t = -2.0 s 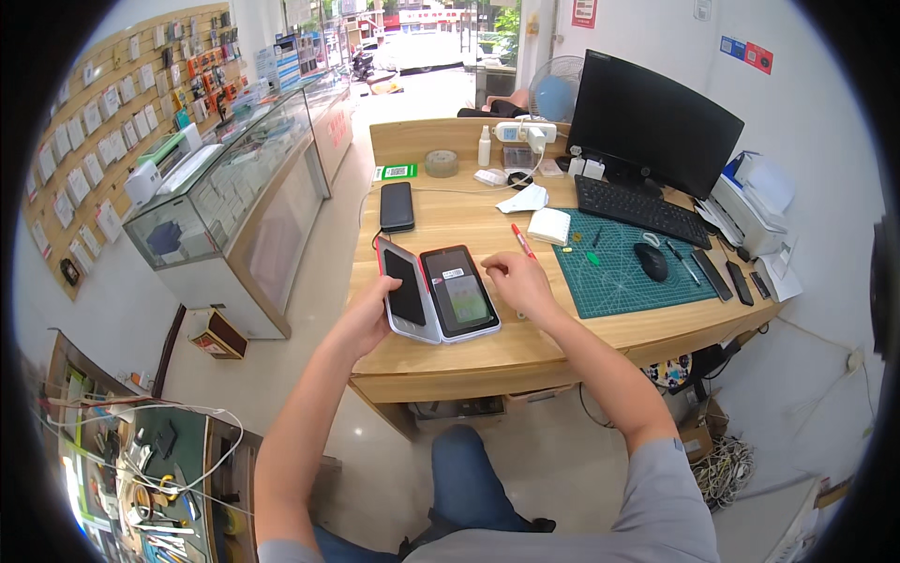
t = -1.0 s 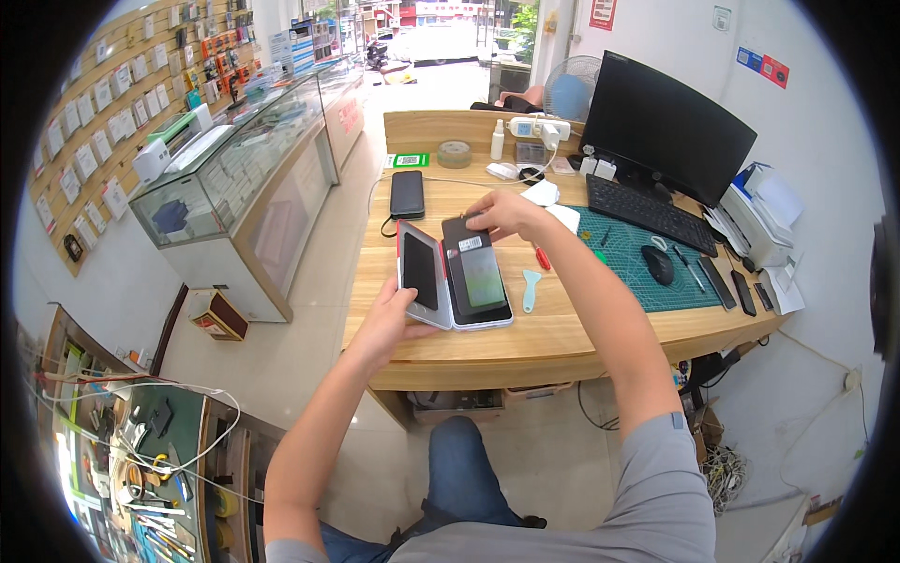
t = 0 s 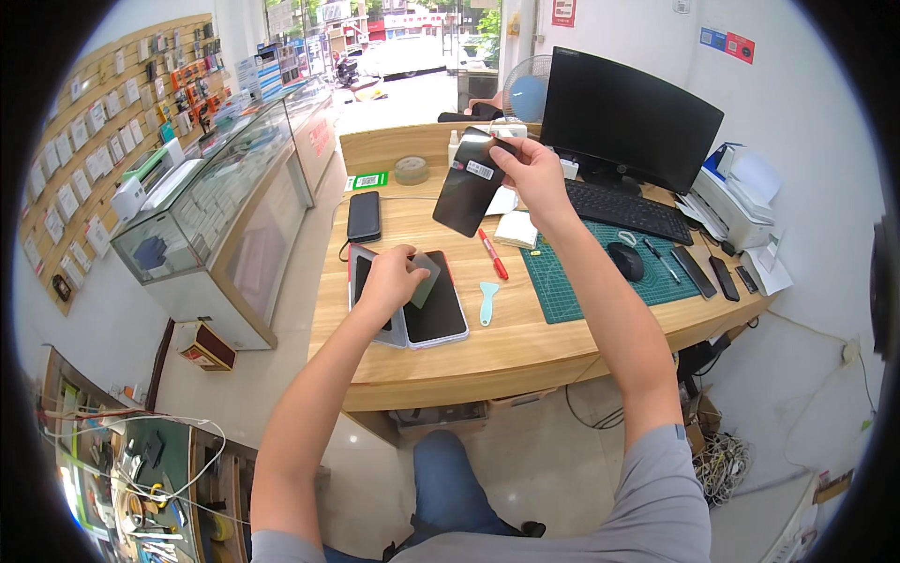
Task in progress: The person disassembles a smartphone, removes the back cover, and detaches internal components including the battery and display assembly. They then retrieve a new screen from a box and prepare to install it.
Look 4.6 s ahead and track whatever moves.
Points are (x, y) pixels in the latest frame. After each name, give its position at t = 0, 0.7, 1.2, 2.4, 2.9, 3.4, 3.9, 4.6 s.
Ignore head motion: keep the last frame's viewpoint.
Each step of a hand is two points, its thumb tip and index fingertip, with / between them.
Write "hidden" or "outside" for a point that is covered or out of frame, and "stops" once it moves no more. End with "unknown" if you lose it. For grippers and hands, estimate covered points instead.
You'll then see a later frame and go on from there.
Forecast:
replacement phone screen with orange flex cable: (471, 183) (198, 540) outside outside outside outside hidden hidden
small translucent green packet: (423, 280) (345, 339) hidden hidden hidden hidden hidden hidden
left hand: (423, 268)/(411, 246) (314, 498)/(305, 477) outside outside unknown
right hand: (491, 152)/(490, 144) (300, 419)/(272, 403) outside outside outside outside unknown

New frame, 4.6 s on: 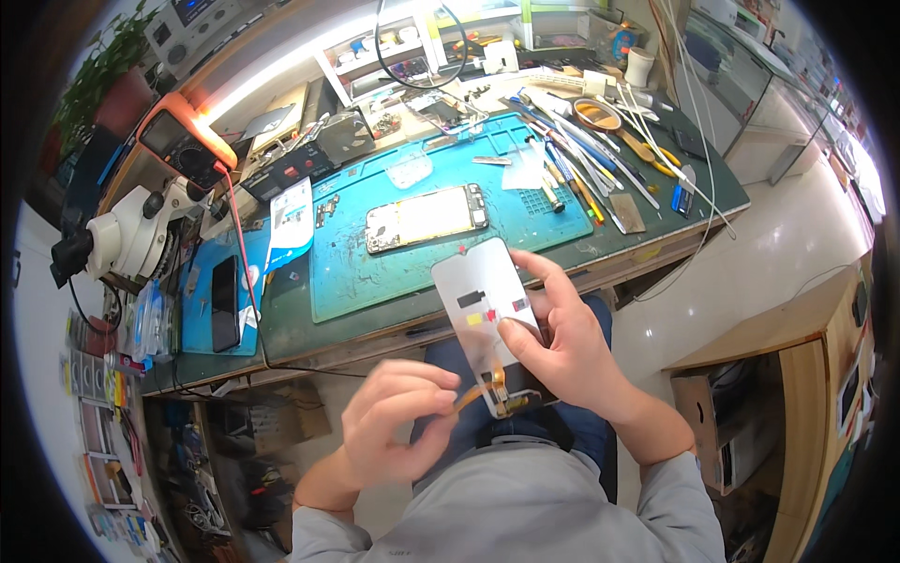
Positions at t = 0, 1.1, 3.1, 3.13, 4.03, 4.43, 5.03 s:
replacement phone screen with orange flex cable: (495, 327) (544, 318) (323, 240) stops
left hand: (468, 417)/(446, 375) (491, 323)/(527, 319) (278, 282)/(282, 268) (279, 281)/(283, 266) (291, 272)/(298, 255) stops
right hand: (508, 330)/(509, 270) (508, 355)/(526, 255) (444, 224)/(411, 228) (445, 224)/(410, 227) (427, 221)/(412, 229) (431, 225)/(416, 223) (422, 235)/(420, 227)

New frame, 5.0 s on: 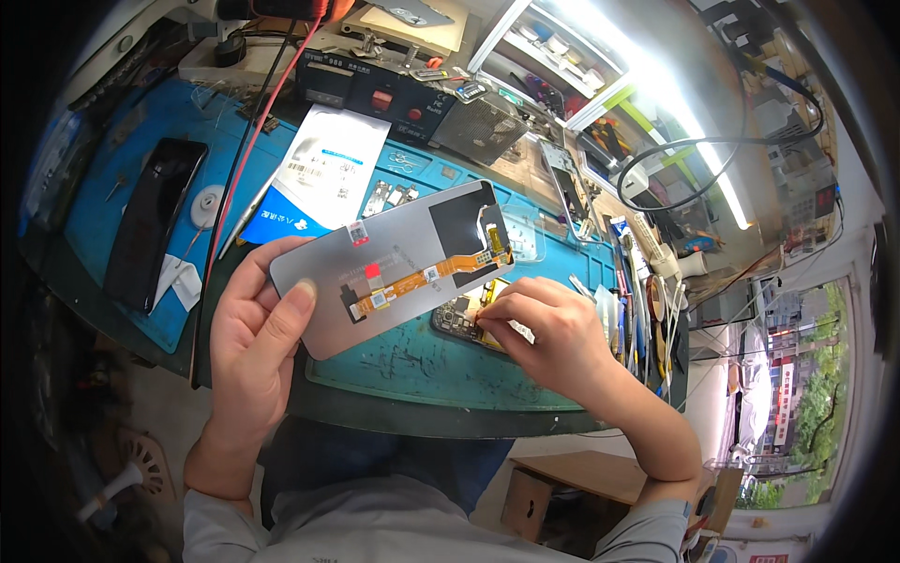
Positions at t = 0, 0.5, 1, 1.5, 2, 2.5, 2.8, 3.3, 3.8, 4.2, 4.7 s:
replacement phone screen with orange flex cable: (392, 269) (392, 273) (390, 275) (390, 275) (370, 265) (310, 247) (276, 237) (314, 249) (350, 257) (370, 258) (378, 262)
left hand: (301, 284)/(307, 240) (302, 290)/(310, 243) (303, 294)/(311, 245) (300, 292)/(307, 244) (265, 285)/(266, 239) (221, 274)/(227, 224) (199, 277)/(209, 225) (233, 284)/(229, 229) (247, 287)/(243, 233) (265, 288)/(258, 234) unknown
right hand: (489, 327)/(497, 322) (493, 325)/(499, 322) (495, 331)/(503, 334) (533, 296)/(532, 288) (583, 253)/(579, 238) (593, 248)/(591, 243) (607, 261)/(608, 250) (608, 265)/(608, 254) (533, 320)/(529, 309) (488, 337)/(487, 324) (481, 343)/(480, 326)

